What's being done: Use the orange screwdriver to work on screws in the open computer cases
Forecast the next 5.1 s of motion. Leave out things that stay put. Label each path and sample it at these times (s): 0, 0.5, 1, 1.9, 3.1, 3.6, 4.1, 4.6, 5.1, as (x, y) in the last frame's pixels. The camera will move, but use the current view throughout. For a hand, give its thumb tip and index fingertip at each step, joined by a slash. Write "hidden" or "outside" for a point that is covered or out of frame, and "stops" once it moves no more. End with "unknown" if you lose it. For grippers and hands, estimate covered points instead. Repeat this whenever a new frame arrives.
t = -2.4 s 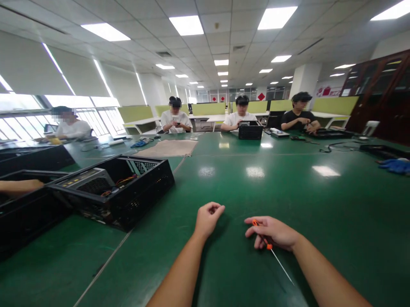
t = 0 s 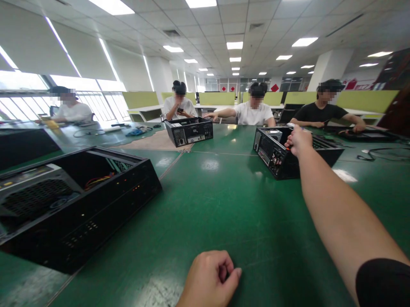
orange screwdriver: (288, 146) (308, 219) hidden outside outside outside hidden hidden outside
black computer case with dark fan and red card: (295, 153) (358, 243) hidden hidden hidden hidden hidden hidden hidden
left hand: (237, 274)/(232, 285) (220, 241)/(227, 242) (191, 238)/(205, 222) outside/(237, 284) outside/(238, 288) outside/(238, 286) outside/(238, 287) outside/(239, 291) outside/(239, 293)
right hand: (294, 122)/(289, 131) (338, 181)/(331, 224) unknown

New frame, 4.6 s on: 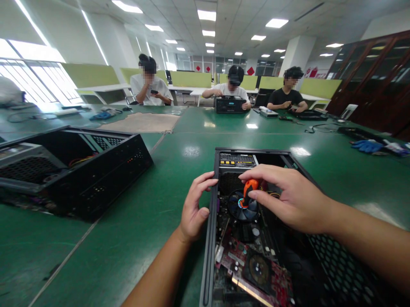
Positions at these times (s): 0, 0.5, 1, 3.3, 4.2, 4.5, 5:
orange screwdriver: (248, 194) (246, 195) (246, 195) hidden (264, 203) stops
black computer case with dark fan and red card: (269, 235) (269, 235) (270, 235) (125, 199) (59, 179) stops
left hand: (207, 212)/(218, 182) (208, 213)/(218, 183) (208, 213)/(218, 183) (171, 300)/(184, 280) (218, 194)/(214, 202) (217, 194)/(213, 202) (238, 179)/(240, 170)
right hand: (252, 193)/(240, 182) (250, 195)/(238, 184) (250, 194)/(238, 182) (169, 192)/(181, 181) (253, 199)/(253, 190) (253, 202)/(251, 189) (257, 206)/(250, 189)

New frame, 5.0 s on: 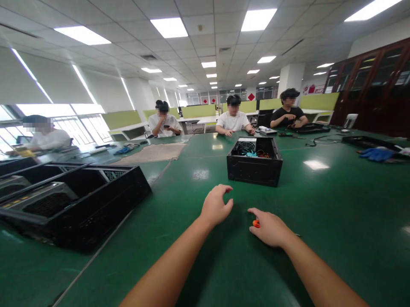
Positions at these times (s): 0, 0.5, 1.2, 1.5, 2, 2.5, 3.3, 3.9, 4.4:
orange screwdriver: (263, 226) (258, 222) (328, 240) (262, 209) (295, 238) (289, 236) (277, 238) (247, 260) (241, 244)
black computer case with dark fan and red card: (80, 206) (80, 206) (255, 246) (253, 268) (253, 268) (253, 268) (246, 271) (236, 279) (227, 282)
black computer case with teal fan: (254, 160) (255, 157) (256, 252) (253, 268) (253, 268) (253, 268) (248, 270) (240, 275) (235, 276)
left hand: (231, 200)/(232, 190) (260, 156)/(254, 156) (183, 234)/(182, 251) (208, 236)/(207, 226) (258, 265)/(274, 213) (256, 257)/(269, 215) (180, 239)/(179, 260) (179, 239)/(178, 262) (175, 241)/(177, 264)
right hand: (253, 229)/(247, 210) (251, 226)/(247, 222) (352, 235)/(318, 206) (262, 206)/(252, 193) (302, 233)/(285, 226) (299, 236)/(282, 232) (285, 236)/(275, 235) (263, 262)/(248, 253) (247, 250)/(238, 242)

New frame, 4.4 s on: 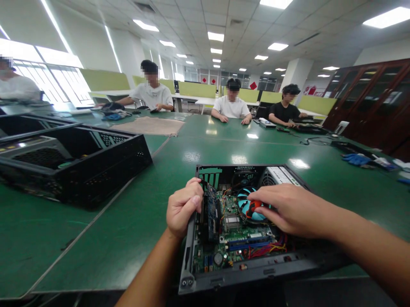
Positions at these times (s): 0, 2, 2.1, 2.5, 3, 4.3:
orange screwdriver: (253, 207) hidden hidden (241, 195) (245, 195) (246, 197)
black computer case with dark fan and red card: (253, 226) (261, 187) (246, 146) (238, 119) stops
black computer case with teal fan: (253, 226) (250, 186) (240, 147) hidden hidden hidden
left hand: (202, 196)/(200, 217) (251, 198)/(252, 188) (246, 187)/(246, 174) (214, 191)/(212, 189) (213, 188)/(206, 197) (219, 193)/(213, 201)

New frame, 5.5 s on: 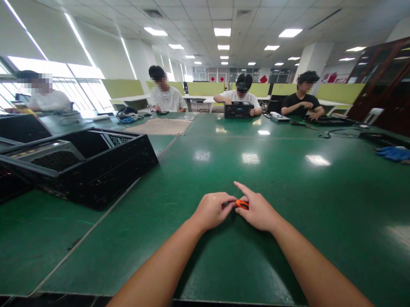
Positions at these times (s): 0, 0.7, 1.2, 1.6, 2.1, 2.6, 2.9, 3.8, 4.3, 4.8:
orange screwdriver: (244, 205) (245, 207) (244, 207) (244, 207) (244, 208) (244, 208) (245, 210) (254, 137) (298, 218) hidden
black computer case with dark fan and red card: (238, 110) (238, 110) (238, 110) (238, 110) (238, 110) (238, 110) (238, 110) (245, 137) (255, 181) (281, 246)
left hand: (233, 205)/(240, 203) (235, 206)/(236, 206) (234, 205)/(234, 204) (232, 206)/(234, 203) (234, 207)/(235, 207) (233, 208)/(235, 207) (235, 210)/(236, 211) (224, 190)/(228, 200) (196, 173)/(202, 178) (209, 180)/(212, 191)
right hand: (239, 211)/(233, 182) (241, 212)/(232, 186) (241, 212)/(232, 185) (239, 213)/(233, 185) (240, 214)/(232, 187) (239, 215)/(231, 187) (241, 215)/(231, 187) (251, 143)/(256, 141) (277, 215)/(269, 200) unknown

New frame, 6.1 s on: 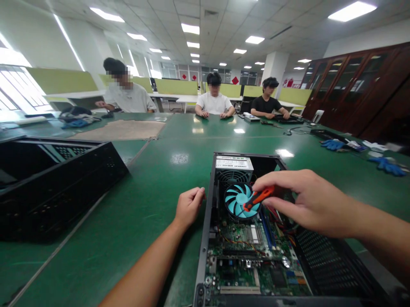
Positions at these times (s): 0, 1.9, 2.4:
black computer case with dark fan and red card: (259, 235) (227, 147) (214, 116)
left hand: (203, 188)/(200, 202) (203, 178)/(188, 188) (212, 187)/(205, 201)
right hand: (264, 201)/(251, 198) (232, 180)/(232, 173) (224, 200)/(220, 192)

